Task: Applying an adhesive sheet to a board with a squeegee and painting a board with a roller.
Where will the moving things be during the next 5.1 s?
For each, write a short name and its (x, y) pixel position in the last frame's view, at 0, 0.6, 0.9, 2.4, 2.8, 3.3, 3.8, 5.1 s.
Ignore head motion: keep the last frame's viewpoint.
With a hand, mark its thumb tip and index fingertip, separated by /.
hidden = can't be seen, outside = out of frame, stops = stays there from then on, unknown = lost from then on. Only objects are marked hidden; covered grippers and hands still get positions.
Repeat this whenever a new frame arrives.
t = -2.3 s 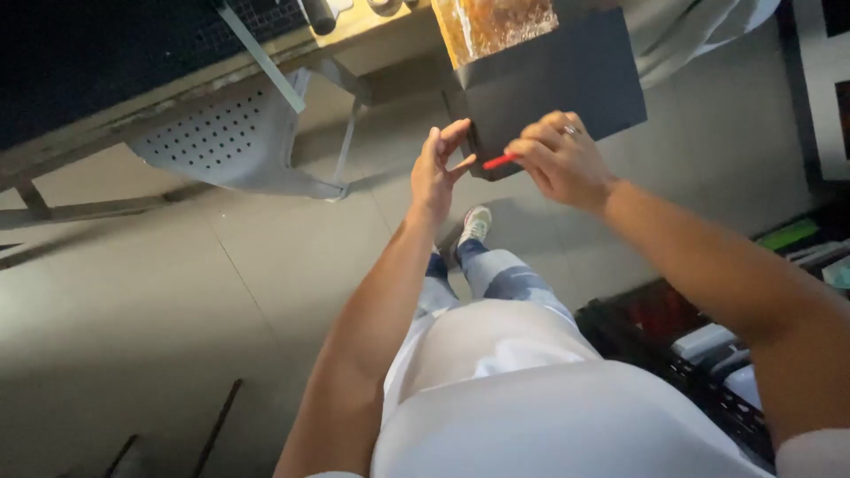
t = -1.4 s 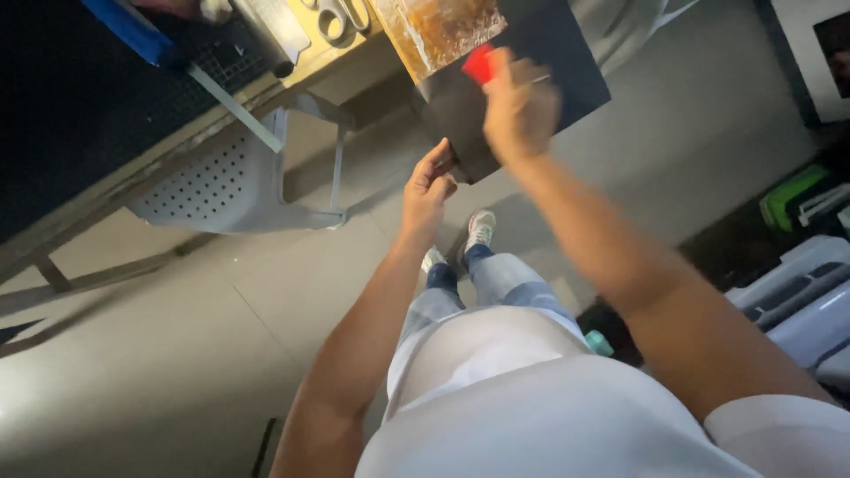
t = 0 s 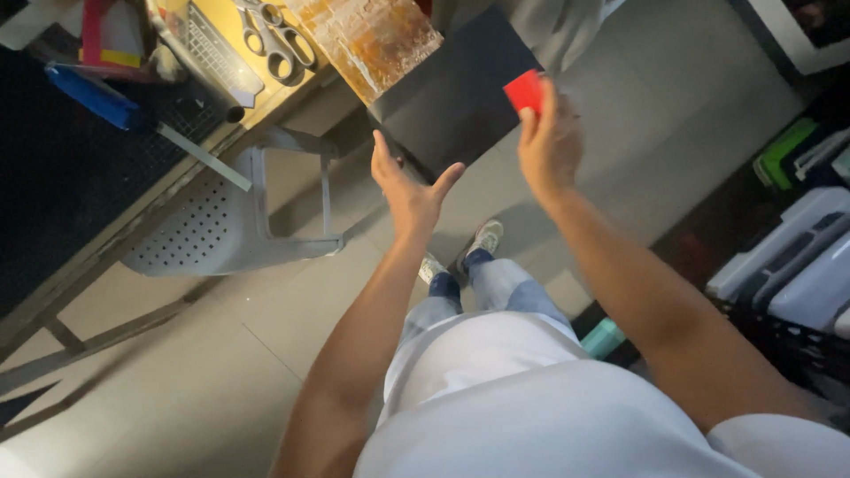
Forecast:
red plastic squeegee: (526, 92) (488, 105) (454, 133) (530, 149) (490, 172) (508, 108) (484, 114) (378, 113)
left hand: (459, 165)/(372, 131) (451, 170)/(365, 147) (449, 166)/(362, 147) (453, 152)/(445, 112) (501, 108)/(498, 93) (467, 80)/(443, 31) (447, 133)/(404, 105) (452, 136)/(370, 137)
right hand: (525, 108)/(543, 81) (492, 126)/(500, 106) (465, 147)/(473, 127) (533, 168)/(540, 136) (488, 178)/(499, 155) (521, 103)/(511, 100) (503, 101)/(491, 105) (392, 103)/(384, 105)

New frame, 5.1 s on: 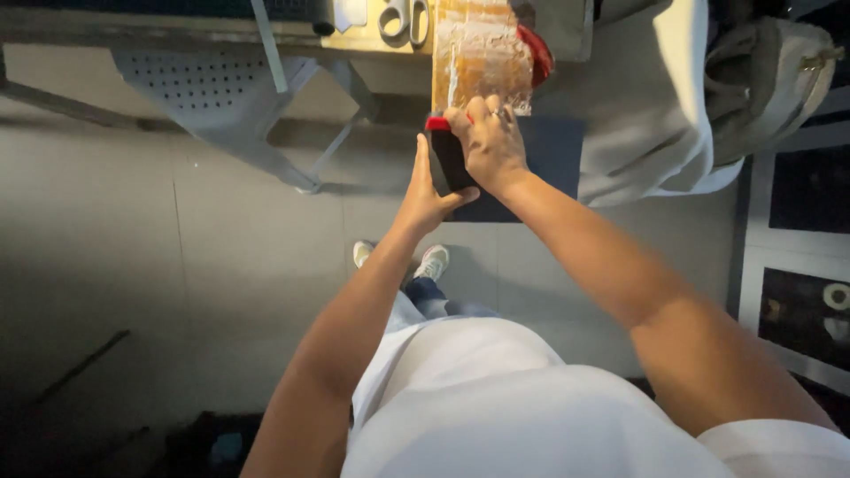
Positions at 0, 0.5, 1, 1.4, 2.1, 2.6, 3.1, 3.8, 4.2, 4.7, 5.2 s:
red plastic squeegee: (441, 123) (471, 121) (456, 124) (442, 120) (518, 127) (436, 182) (441, 197) (450, 177) (445, 193) (441, 152) (442, 207)
left hand: (481, 191)/(418, 135) (480, 188)/(420, 130) (478, 191)/(418, 132) (477, 193)/(417, 137) (420, 188)/(429, 158) (413, 187)/(427, 154) (412, 188)/(427, 156) stops
right hand: (458, 126)/(451, 122) (485, 123)/(487, 121) (466, 131)/(471, 121) (455, 123)/(444, 117) (516, 147)/(537, 121) (459, 190)/(458, 164) (466, 199)/(447, 190) (476, 184)/(456, 173) (466, 196)/(450, 188) (459, 155)/(448, 146) (458, 206)/(452, 203)

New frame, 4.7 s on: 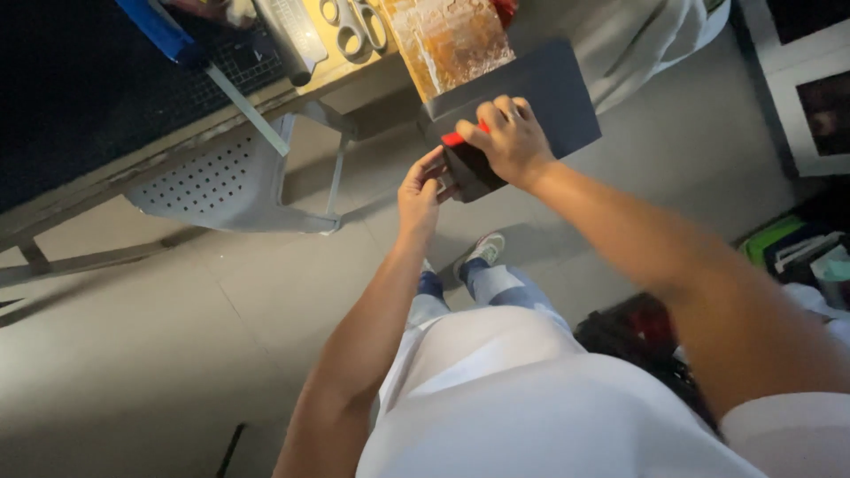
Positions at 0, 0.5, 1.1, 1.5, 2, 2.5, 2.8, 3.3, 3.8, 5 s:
red plastic squeegee: (457, 137) (484, 186) (439, 109) (467, 175) (461, 168) (524, 107) (436, 108) (522, 79) (486, 140) (473, 164)
left hand: (439, 186)/(440, 147) (436, 183)/(439, 147) (435, 185)/(438, 146) (435, 183)/(440, 149) (437, 183)/(441, 150) (435, 185)/(440, 150) (442, 186)/(443, 144) (434, 186)/(439, 150) (447, 190)/(445, 143) (496, 176)/(435, 137)
right hand: (475, 131)/(462, 128) (499, 178)/(492, 178) (450, 106)/(447, 104) (488, 163)/(472, 167) (487, 154)/(470, 159) (532, 124)/(536, 104) (445, 129)/(453, 102) (528, 98)/(540, 87) (488, 163)/(506, 142) (477, 180)/(486, 161)

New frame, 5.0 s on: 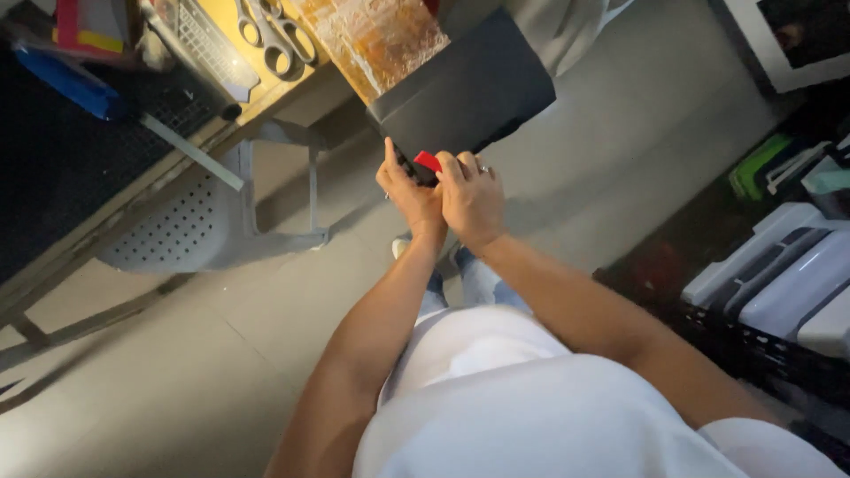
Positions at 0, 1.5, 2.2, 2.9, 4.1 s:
red plastic squeegee: (428, 161) (513, 105) (529, 103) (494, 130) (507, 106)
left hand: (454, 166)/(383, 142) (463, 177)/(376, 132) (467, 84)/(493, 80) (463, 165)/(435, 122) (481, 144)/(475, 118)
right hand: (436, 175)/(440, 155) (514, 117)/(526, 89) (550, 107)/(534, 91) (514, 118)/(501, 125) (514, 106)/(515, 97)

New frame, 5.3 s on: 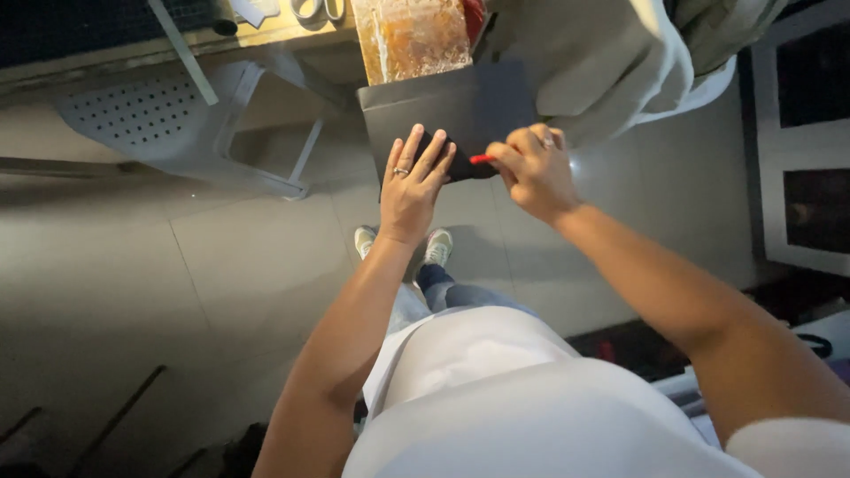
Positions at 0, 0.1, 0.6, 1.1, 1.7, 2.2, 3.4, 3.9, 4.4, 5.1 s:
red plastic squeegee: (482, 159) (475, 126) (460, 92) (456, 74) (458, 75) (415, 86) (452, 72) (425, 83) (362, 95) (373, 109)
left hand: (453, 171)/(454, 143) (454, 174)/(455, 147) (440, 165)/(451, 148) (436, 160)/(448, 143) (433, 179)/(422, 133) (433, 181)/(421, 134) (437, 175)/(337, 124) (437, 177)/(349, 125) (438, 180)/(351, 126) (425, 188)/(368, 140)
right hand: (489, 159)/(494, 157) (486, 127)/(492, 124) (488, 93)/(478, 90) (482, 75)/(467, 69) (476, 75)/(466, 64) (435, 87)/(429, 78) (473, 72)/(464, 64) (452, 85)/(439, 75) (381, 94)/(374, 89) (390, 111)/(386, 103)

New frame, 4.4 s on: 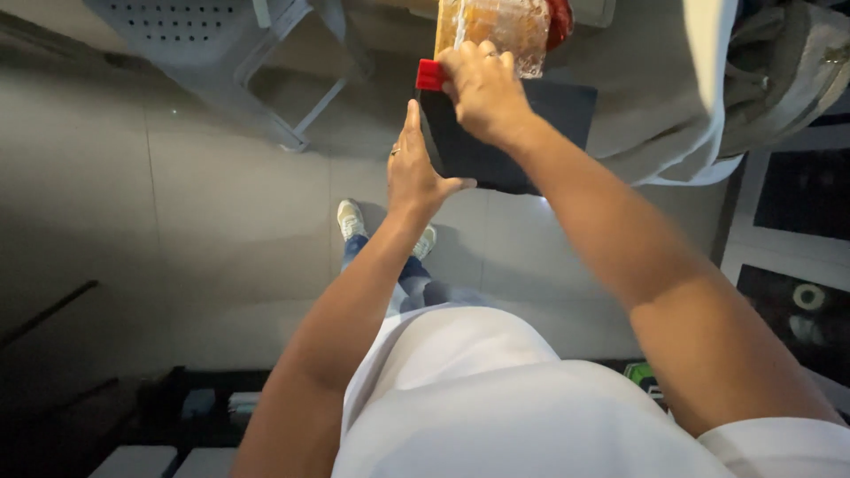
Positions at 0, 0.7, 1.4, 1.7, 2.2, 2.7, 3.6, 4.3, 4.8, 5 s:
red plastic squeegee: (430, 76) (443, 95) (429, 85) (438, 129) (424, 174) (432, 98) (450, 140) (447, 174) (452, 113) (453, 175)
left hand: (474, 185)/(409, 103) (458, 188)/(418, 122) (460, 186)/(416, 128) (455, 191)/(414, 131) (449, 185)/(416, 134) (455, 183)/(412, 137) (455, 190)/(416, 133) (455, 184)/(422, 133) stops
right hand: (450, 82)/(443, 74) (461, 102)/(459, 94) (459, 103)/(448, 90) (466, 142)/(450, 132) (453, 180)/(435, 172) (452, 108)/(448, 98) (472, 149)/(461, 143) (473, 176)/(460, 168) (483, 125)/(471, 111) (479, 180)/(466, 172)

